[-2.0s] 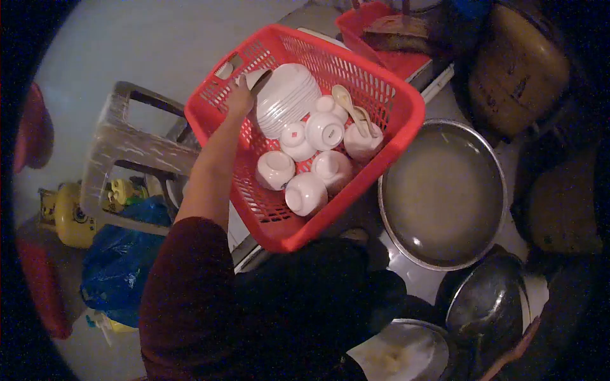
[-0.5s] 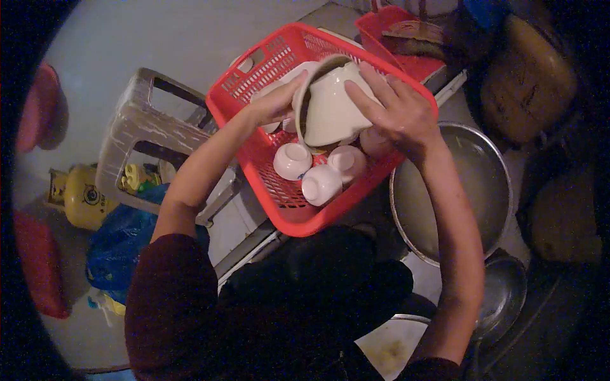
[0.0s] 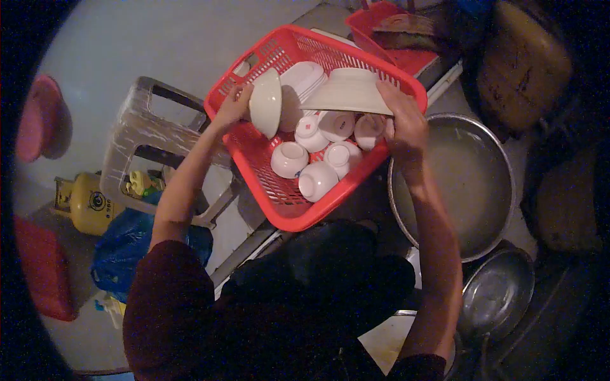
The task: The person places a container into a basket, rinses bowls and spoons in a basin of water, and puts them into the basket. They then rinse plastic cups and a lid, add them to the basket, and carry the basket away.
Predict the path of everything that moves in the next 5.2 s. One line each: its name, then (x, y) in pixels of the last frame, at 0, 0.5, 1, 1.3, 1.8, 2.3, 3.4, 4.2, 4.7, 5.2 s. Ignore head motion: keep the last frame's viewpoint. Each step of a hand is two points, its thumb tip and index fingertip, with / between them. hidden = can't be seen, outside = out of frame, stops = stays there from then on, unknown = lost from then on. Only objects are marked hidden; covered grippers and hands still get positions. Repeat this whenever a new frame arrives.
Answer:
cream serving bowl: (350, 93) (348, 93) (349, 110) (343, 90) (271, 56) (279, 65) hidden hidden hidden hidden
left hand: (252, 86)/(255, 89) (276, 115)/(257, 104) (347, 93)/(349, 73) (337, 66)/(343, 58) (267, 41)/(271, 47) (274, 61)/(270, 57) (536, 205)/(538, 199) (491, 268)/(493, 264) (490, 278)/(497, 269) (507, 269)/(509, 265)
right hand: (392, 114)/(382, 85) (385, 114)/(383, 87) (368, 113)/(358, 92) (373, 79)/(370, 47) (489, 160)/(499, 146) (482, 328)/(488, 329) (479, 286)/(481, 286) (505, 296)/(502, 295) (490, 300)/(491, 303) (512, 288)/(508, 285)

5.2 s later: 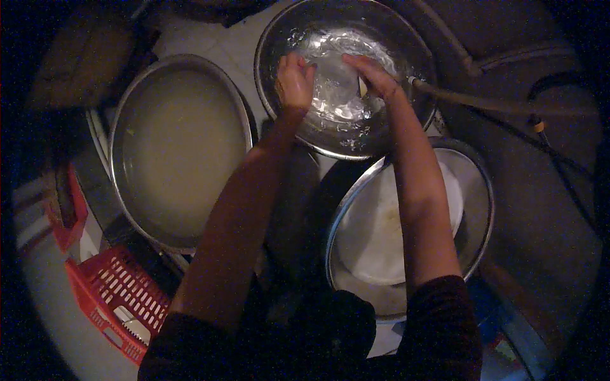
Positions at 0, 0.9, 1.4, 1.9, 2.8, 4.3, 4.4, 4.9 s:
clear plastic tub: (333, 76) (341, 64) (335, 83) (324, 109) (308, 95) hidden hidden (352, 120)
cream plastic spoon: (362, 87) hidden hidden hidden (357, 110) hidden (393, 121) (376, 82)
left hand: (308, 68)/(301, 64) (318, 65)/(313, 60) (305, 80)/(300, 75) (302, 82)/(303, 75) (293, 69)/(287, 56) (374, 110)/(372, 107) (369, 109)/(369, 107) (350, 110)/(344, 114)
right hand: (346, 58)/(341, 62) (363, 43)/(365, 44) (344, 65)/(356, 66) (346, 79)/(356, 75) (342, 96)/(336, 96) (368, 92)/(374, 87) (364, 99)/(371, 90) (372, 97)/(374, 96)

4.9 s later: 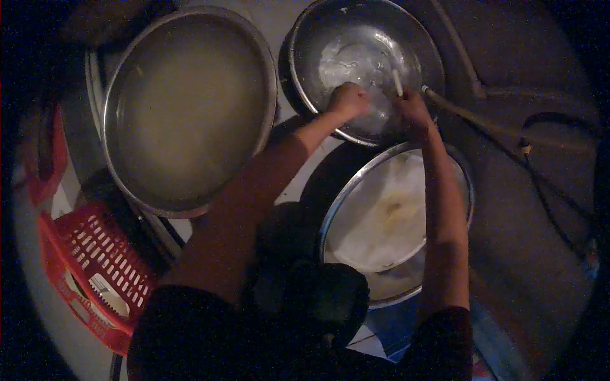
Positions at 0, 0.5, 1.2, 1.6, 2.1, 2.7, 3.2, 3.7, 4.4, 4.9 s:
clear plastic tub: (367, 112) (326, 38) (358, 41) outside (52, 300) (97, 270) (100, 321) (104, 286) hidden hidden
clear plastic cup: hidden (375, 87) (425, 30) outside hidden (76, 261) (74, 293) (75, 270) hidden hidden
cream plastic spoon: (397, 83) (405, 71) (418, 49) outside (170, 10) (260, 63) hidden hidden hidden hidden
clear plastic cup: hidden hidden hidden hidden hidden hidden hidden (371, 98) (340, 78) (329, 49)
left hand: (369, 102)/(361, 105) (335, 61)/(341, 50) (354, 20)/(352, 22) outside unknown
right hand: (391, 96)/(392, 95) (369, 77)/(383, 78) (433, 53)/(433, 46) (384, 4)/outside (163, 9)/outside (250, 75)/(250, 50) (104, 370)/(96, 361) (369, 73)/(383, 67) (357, 54)/(353, 63) (338, 66)/(338, 68)

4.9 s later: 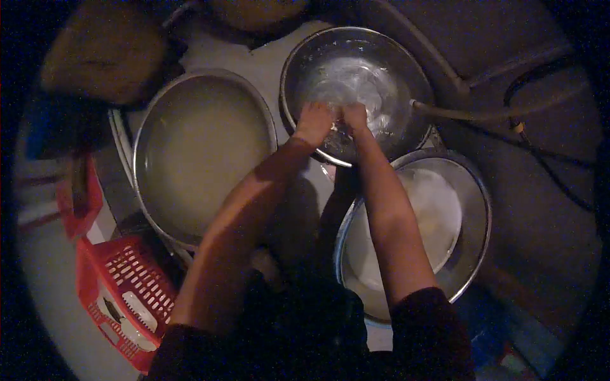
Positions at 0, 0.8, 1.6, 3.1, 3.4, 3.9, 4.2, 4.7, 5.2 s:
clear plastic cup: (330, 98) (333, 118) (334, 91) (334, 104) (329, 88) (338, 92) (335, 93) (311, 69) hidden
small clear plastic cup: hidden hidden hidden hidden (382, 96) (384, 86) (379, 93) (420, 36) hidden
left hand: (327, 123)/(328, 115) (337, 103)/(341, 103) (310, 76)/(306, 77) (323, 86)/(321, 94) (339, 100)/(333, 96) (341, 119)/(339, 117) (339, 99)/(338, 101) (252, 40)/(279, 39) unknown
right hand: (340, 111)/(341, 112) (339, 87)/(342, 83) (358, 83)/(349, 82) (350, 82)/(353, 82) (390, 90)/(378, 84) (361, 95)/(380, 82) (362, 97)/(390, 84) (410, 49)/(438, 9) unknown

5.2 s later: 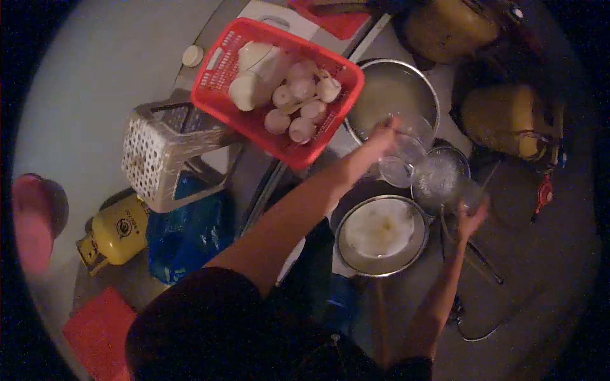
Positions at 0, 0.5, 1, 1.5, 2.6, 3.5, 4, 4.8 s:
clear plastic cup: (402, 157) (286, 128) (313, 118) (312, 93) (312, 102) stops
small clear plastic cup: (471, 198) (325, 90) (326, 81) (326, 81) (326, 81) (328, 79) (328, 88) (328, 88)
left hand: (395, 118)/(402, 126) (278, 107)/(285, 107) (300, 113)/(300, 114) (297, 91)/(296, 81) (297, 110)/(297, 104) (329, 68)/(329, 67) (309, 96)/(309, 91) (294, 114)/(297, 113)
right hand: (464, 199)/(487, 193) (312, 94)/(346, 80) (324, 110)/(339, 99) (344, 170)/(355, 165) (338, 201)/(345, 195) (333, 201)/(337, 197) (335, 209)/(336, 206) (330, 210)/(330, 207)

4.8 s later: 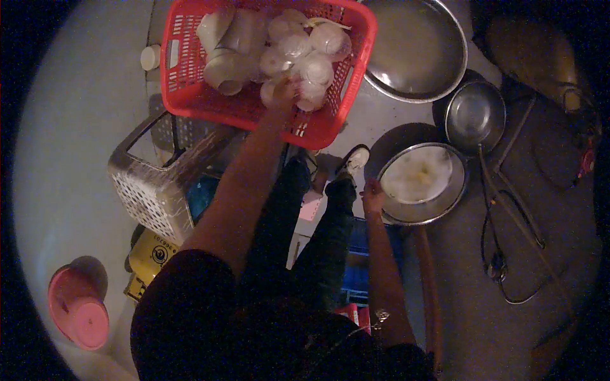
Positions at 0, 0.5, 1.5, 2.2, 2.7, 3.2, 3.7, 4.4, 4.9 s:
red plastic basket: (268, 65) (268, 65) (261, 63) (247, 63) (256, 76) (247, 67) (228, 78) stops
cream serving bowl: (229, 71) (229, 71) (226, 72) (215, 66) (213, 81) (200, 78) (193, 98) stops
cream serving bowl: (215, 30) (215, 30) (212, 31) (223, 22) (208, 36) (195, 35) (183, 46) stops
shallow white container: (241, 33) (241, 33) (237, 34) (229, 36) (231, 40) (217, 43) hidden hidden hidden
clear plastic tub: (295, 47) (295, 47) (289, 44) (284, 56) (286, 53) (268, 54) hidden hidden hidden
clear plastic cup: (283, 28) (283, 28) (282, 30) (285, 42) (276, 40) (259, 36) hidden hidden hidden
cream plastic spoon: (280, 82) (280, 82) (284, 74) (261, 77) (285, 83) hidden hidden hidden hidden
clear plastic cup: (315, 70) (315, 70) (309, 66) (272, 75) (305, 84) (295, 78) hidden hidden hidden
small clear plastic cup: (330, 40) (330, 40) (328, 40) (318, 61) (331, 55) (306, 47) hidden hidden hidden
left hand: (294, 80)/(299, 77) (275, 95)/(270, 86) (171, 61)/(170, 62) (180, 42)/(182, 42) (158, 65)/(163, 66) (164, 80)/(163, 78) (202, 124)/(204, 110) (339, 249)/(332, 241) (309, 236)/(299, 225)
right hand: (367, 185)/(366, 180) (366, 183)/(370, 177) (347, 66)/(349, 69) (327, 101)/(329, 106) (347, 101)/(349, 100) (320, 103)/(344, 102) (342, 260)/(349, 258) (301, 291)/(299, 287) (307, 292)/(305, 288)

